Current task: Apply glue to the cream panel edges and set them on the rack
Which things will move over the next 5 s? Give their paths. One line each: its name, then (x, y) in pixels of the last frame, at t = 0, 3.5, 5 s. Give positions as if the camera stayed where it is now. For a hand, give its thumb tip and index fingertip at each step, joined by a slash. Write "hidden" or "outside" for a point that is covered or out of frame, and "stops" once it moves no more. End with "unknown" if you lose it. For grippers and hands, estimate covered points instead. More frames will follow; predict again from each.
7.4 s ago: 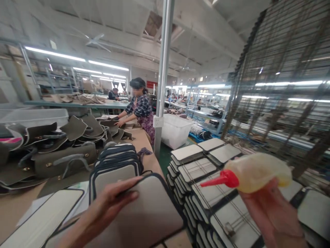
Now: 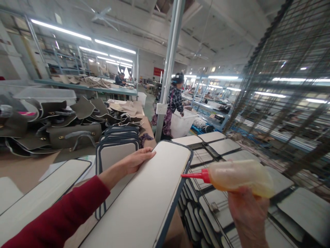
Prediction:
glue bottle with red nozzle: (236, 177) (234, 206) hidden
cream panel with dark edging: (147, 193) (155, 181) (175, 162)
left hand: (159, 154)/(154, 154) (157, 145)/(161, 146) (163, 139)/(165, 139)
right hand: (241, 180)/(248, 166) (232, 213)/(231, 190) unknown

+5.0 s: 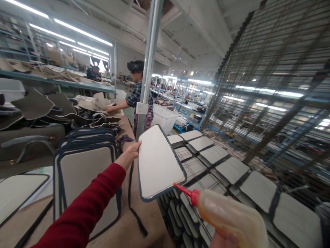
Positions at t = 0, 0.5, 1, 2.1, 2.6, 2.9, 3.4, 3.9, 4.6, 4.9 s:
glue bottle with red nozzle: hidden (235, 195) (194, 186) (188, 191) (256, 179) (261, 185) (270, 195) (273, 204) (281, 212) (285, 215)
cream panel with dark edging: (157, 163) (168, 161) (178, 160) (167, 174) (160, 182) (163, 188) (163, 191) (161, 191) (157, 187) (155, 185)

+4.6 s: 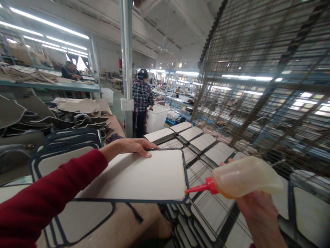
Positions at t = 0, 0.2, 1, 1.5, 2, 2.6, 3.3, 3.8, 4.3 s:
glue bottle with red nozzle: (242, 178) (246, 179) (257, 186) (242, 177) (224, 173) (208, 171) (205, 173) (206, 175) (207, 176)
left hand: (152, 158)/(163, 154) (151, 157)/(163, 152) (156, 153)/(163, 146) (154, 153)/(162, 147) (149, 152)/(157, 147) (144, 150)/(150, 146) (142, 148)/(148, 146) stops
right hand: (255, 186)/(248, 161) (251, 183)/(256, 166) (260, 191)/(277, 180) (237, 178)/(246, 174) (223, 174)/(230, 167) (208, 174)/(213, 164) (203, 176)/(208, 165) unknown

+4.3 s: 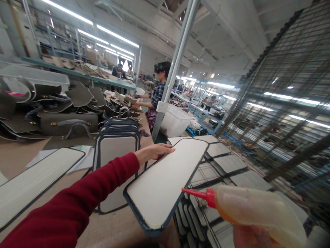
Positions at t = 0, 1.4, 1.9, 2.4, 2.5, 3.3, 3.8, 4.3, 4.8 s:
glue bottle with red nozzle: (253, 208) hidden hidden (237, 213) (254, 197) (230, 194) (227, 189) (246, 184) (254, 203)
cream panel with dark edging: (168, 176) (169, 170) (171, 164) (178, 158) (179, 157) (182, 170) (180, 173) (183, 177) (185, 181)
left hand: (177, 151)/(177, 150) (174, 147)/(174, 148) (171, 144)/(172, 145) unknown

